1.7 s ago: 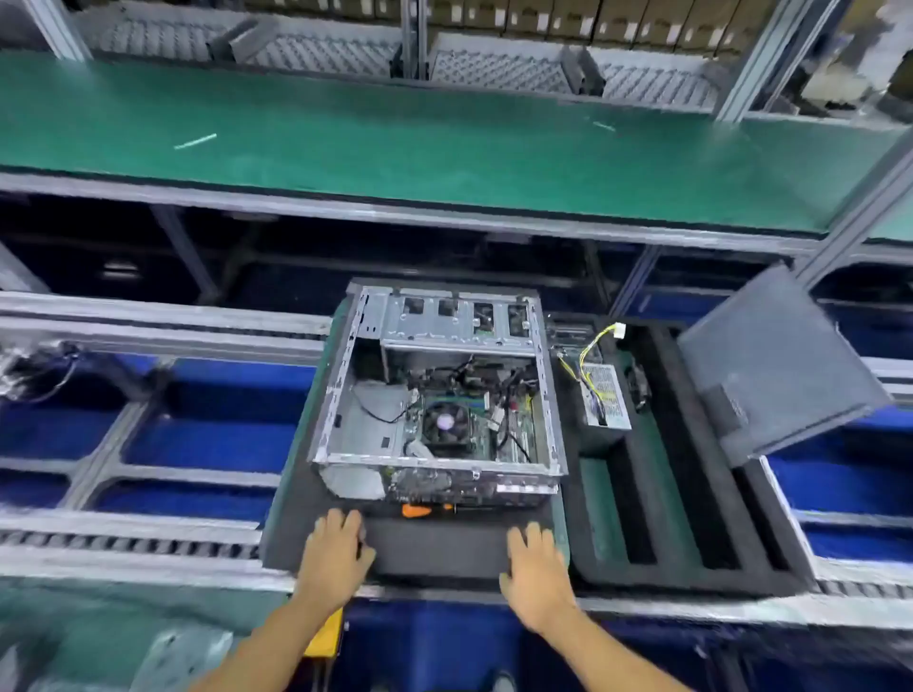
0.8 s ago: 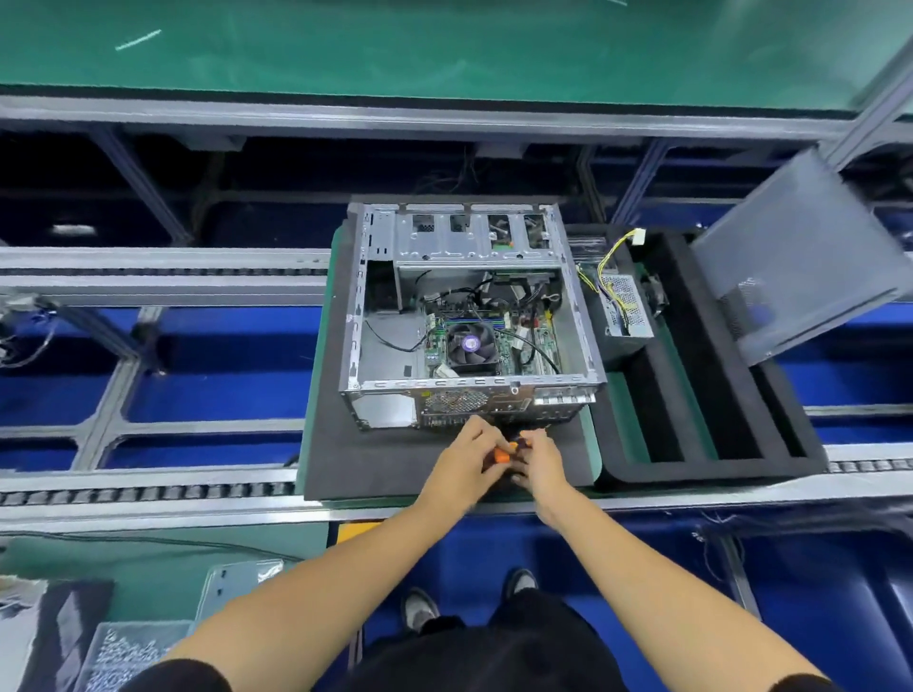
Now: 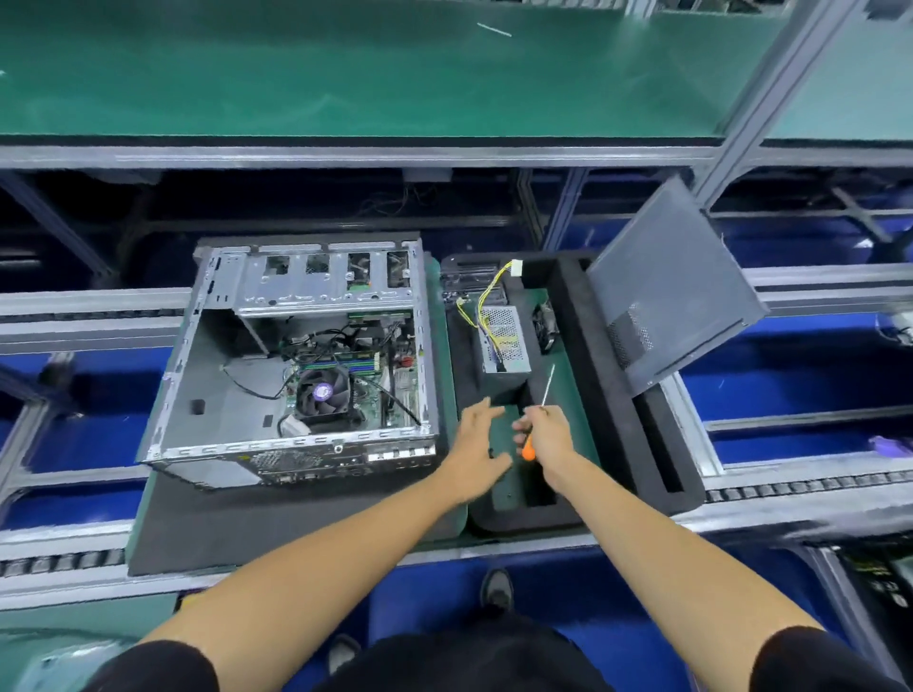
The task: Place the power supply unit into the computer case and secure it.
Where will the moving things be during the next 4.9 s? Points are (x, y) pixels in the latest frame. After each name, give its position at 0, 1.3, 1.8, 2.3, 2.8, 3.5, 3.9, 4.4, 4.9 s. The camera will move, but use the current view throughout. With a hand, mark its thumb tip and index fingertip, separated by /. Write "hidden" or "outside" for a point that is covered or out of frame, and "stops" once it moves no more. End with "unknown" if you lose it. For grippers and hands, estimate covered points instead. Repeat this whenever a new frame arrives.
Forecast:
orange-handled screwdriver: (536, 425) (559, 379) (555, 353) (503, 299) (322, 362) (305, 372) (247, 247) (215, 284) (267, 284)
gray power supply unit with cables: (501, 347) (505, 349) (516, 314) (430, 285) (218, 309) (222, 321) (232, 300) (204, 307) (203, 326)
left hand: (503, 456)/(502, 409) (545, 371)/(487, 330) (552, 331)/(490, 287) (401, 276)/(336, 233) (139, 204)/(113, 221) (117, 240)/(131, 246) (159, 274)/(175, 275) (183, 255)/(186, 279) (227, 315)/(149, 267)
right hand: (529, 418)/(526, 417) (550, 380)/(548, 380) (545, 352)/(541, 354) (488, 291)/(495, 288) (300, 328)/(275, 350) (265, 328)/(264, 335) (209, 288)/(259, 290) (181, 321)/(221, 320) (256, 314)/(244, 322)

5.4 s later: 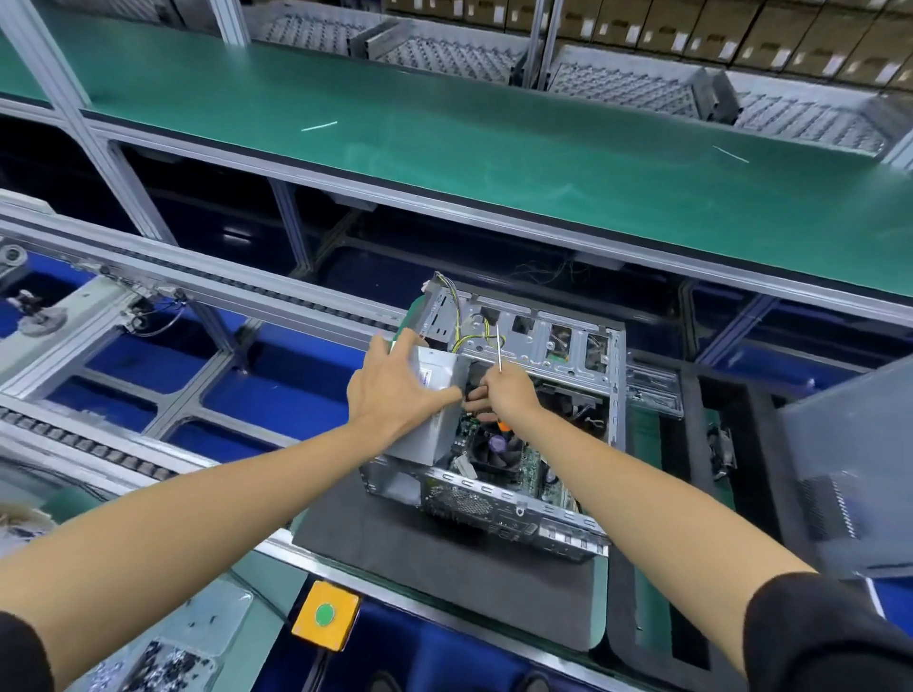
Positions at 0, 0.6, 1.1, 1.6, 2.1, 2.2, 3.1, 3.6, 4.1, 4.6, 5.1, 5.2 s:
orange-handled screwdriver: (502, 382) (490, 398) (492, 393) (509, 385) (510, 383) (510, 383) (510, 381) (482, 377) (484, 385) stops
gray power supply unit with cables: (427, 404) (414, 384) (398, 382) (405, 400) (411, 402) (413, 402) (421, 409) stops
left hand: (459, 390)/(425, 352) (431, 363)/(400, 334) (409, 360)/(372, 333) (426, 381)/(388, 350) (432, 385)/(394, 352) (436, 388)/(398, 353) (448, 393)/(415, 355) (465, 396)/(438, 359) (467, 407)/(442, 371) (458, 383)/(438, 367) (454, 404)/(443, 364) (450, 408)/(442, 367)
right hand: (491, 375)/(480, 387) (509, 402)/(486, 403) (464, 424)/(452, 422) (480, 403)/(461, 398) (481, 411)/(464, 403) (485, 411)/(470, 403) (480, 413)/(464, 405) (490, 395)/(493, 404) (494, 400)/(489, 398) (498, 400)/(486, 388) stops

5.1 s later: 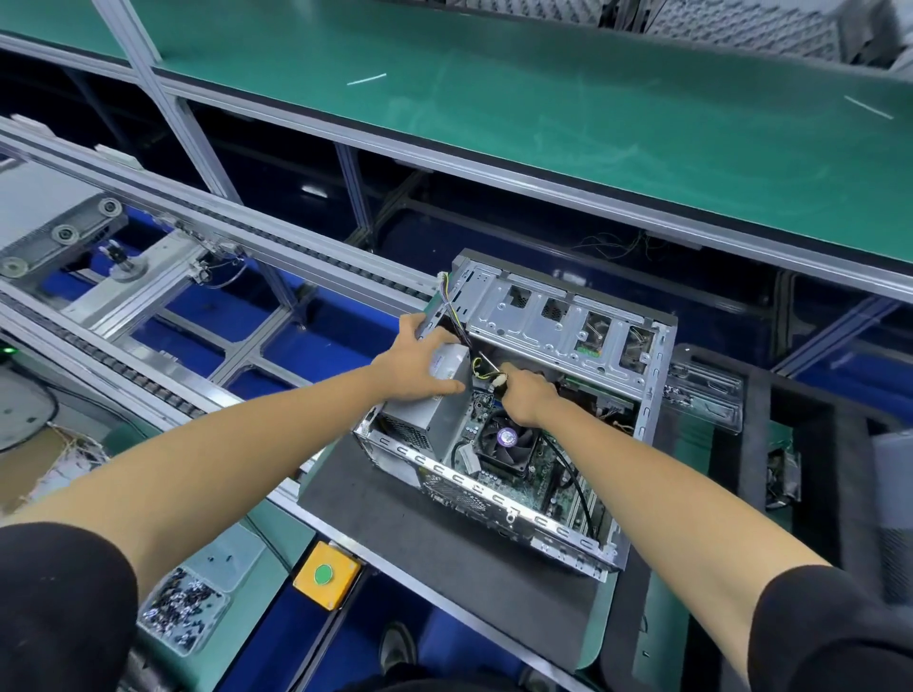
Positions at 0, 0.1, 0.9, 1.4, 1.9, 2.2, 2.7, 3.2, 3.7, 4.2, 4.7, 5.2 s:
orange-handled screwdriver: (499, 371) (499, 374) (505, 387) (501, 388) (498, 392) stops
gray power supply unit with cables: (429, 398) (427, 399) (427, 405) (425, 404) (422, 410) (426, 407) (425, 402) (420, 403) (420, 399) (418, 409) (413, 425) (411, 427)
left hand: (462, 390)/(457, 346) (455, 395)/(456, 349) (465, 381)/(451, 356) (463, 384)/(452, 352) (463, 414)/(477, 359) (408, 435)/(462, 393) (410, 434)/(458, 410) (471, 391)/(468, 380) (462, 376)/(464, 369) (463, 375)/(457, 370) (457, 392)/(455, 385) (459, 396)/(442, 378)
right hand: (513, 394)/(502, 371) (512, 394)/(502, 377) (516, 407)/(505, 386) (520, 406)/(504, 387) (514, 406)/(499, 383) stops

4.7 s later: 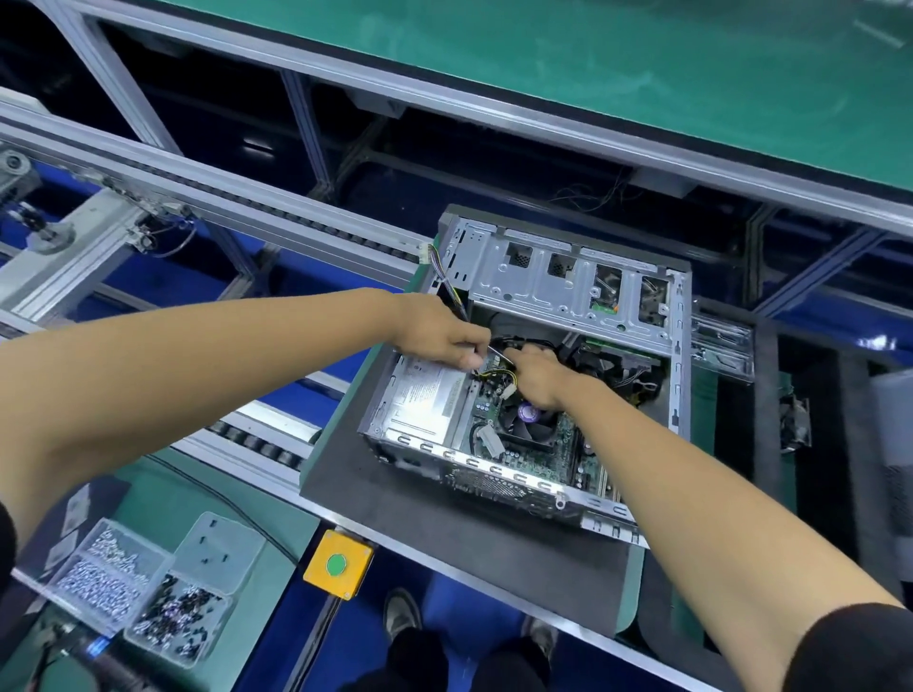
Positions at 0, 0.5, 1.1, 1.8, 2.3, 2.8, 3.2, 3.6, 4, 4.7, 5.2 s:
orange-handled screwdriver: (506, 358) (505, 356) (509, 356) (515, 343) (406, 311) (439, 347) (445, 343) (444, 339) (437, 320) (433, 296) (432, 292)
left hand: (478, 360)/(471, 353) (478, 364)/(456, 345) (452, 437)/(449, 401) (494, 343)/(478, 340) (407, 316)/(394, 337) (440, 373)/(438, 338) (441, 375)/(441, 354) (445, 371)/(422, 359) (452, 346)/(443, 310) (440, 324)/(434, 302) (432, 318)/(426, 305)
right hand: (535, 376)/(504, 350) (536, 374)/(508, 353) (535, 372)/(511, 362) (499, 326)/(500, 300) (454, 347)/(485, 345) (439, 358)/(445, 364) (456, 353)/(442, 368) (462, 346)/(444, 365) (446, 350)/(434, 368) (459, 345)/(443, 367) (446, 350)/(445, 372)

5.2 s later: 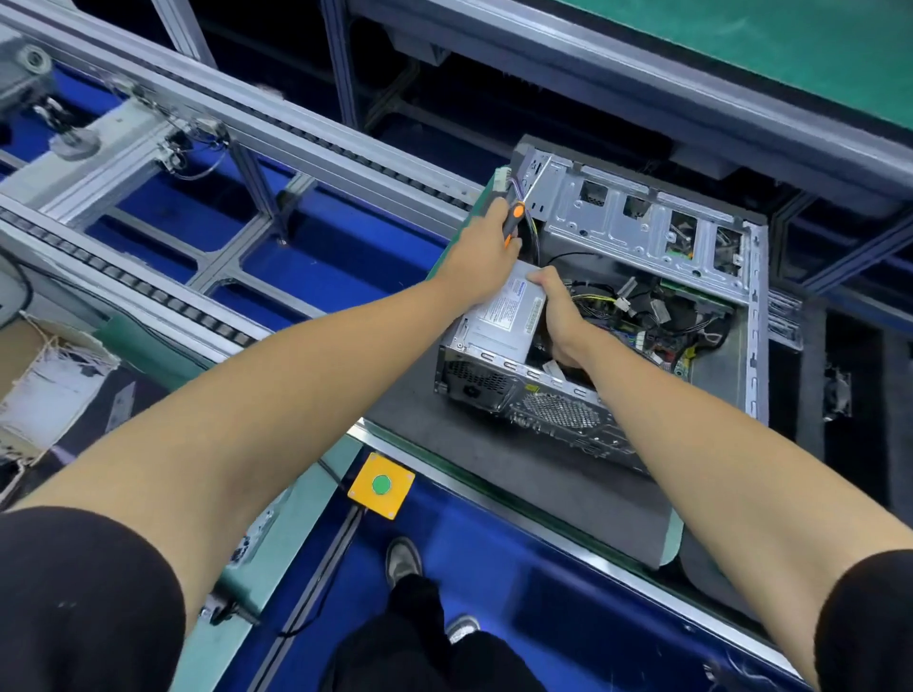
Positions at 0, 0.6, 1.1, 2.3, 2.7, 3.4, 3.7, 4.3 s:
orange-handled screwdriver: (516, 213) (517, 189) (516, 188) (518, 184) (520, 184) (521, 180) (529, 190) (553, 247)
left hand: (513, 240)/(506, 226) (519, 218)/(509, 189) (514, 216)/(505, 199) (515, 213)/(504, 199) (513, 212)/(505, 196) (515, 211)/(508, 192) (536, 211)/(513, 202) (557, 275)/(524, 253)
right hand: (526, 273)/(518, 297) (527, 264)/(520, 292) (522, 266)/(522, 286) (520, 275)/(525, 286) (521, 274)/(524, 290) (526, 262)/(520, 285) (546, 248)/(529, 275) (529, 303)/(528, 299)

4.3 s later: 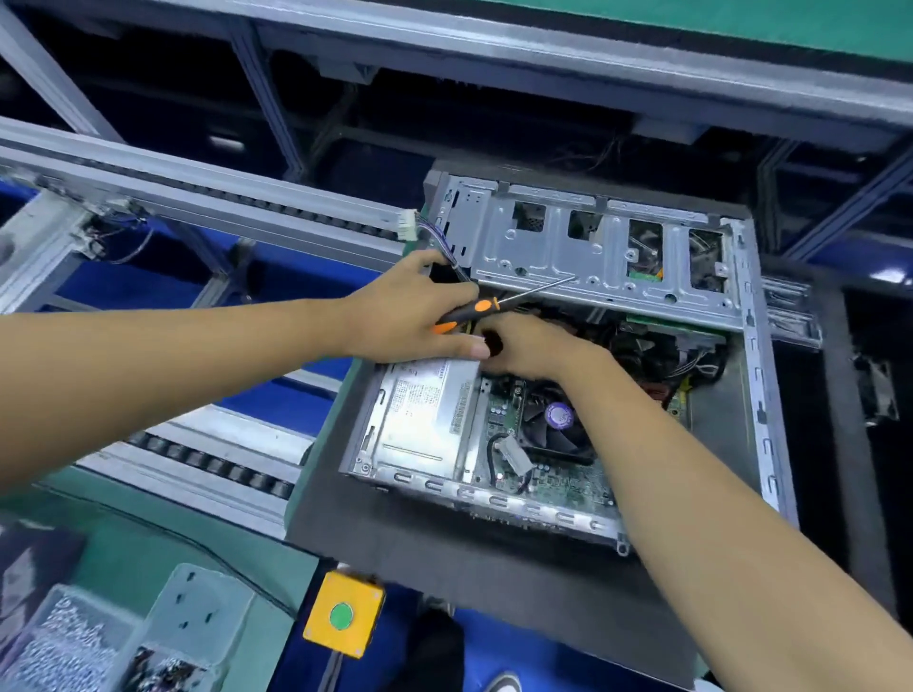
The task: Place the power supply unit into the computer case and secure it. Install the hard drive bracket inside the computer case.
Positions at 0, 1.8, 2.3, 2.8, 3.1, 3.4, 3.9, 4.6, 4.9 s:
orange-handled screwdriver: (481, 307) hidden hidden (546, 323) (578, 314) (645, 355) (899, 310) (860, 358) (871, 382)

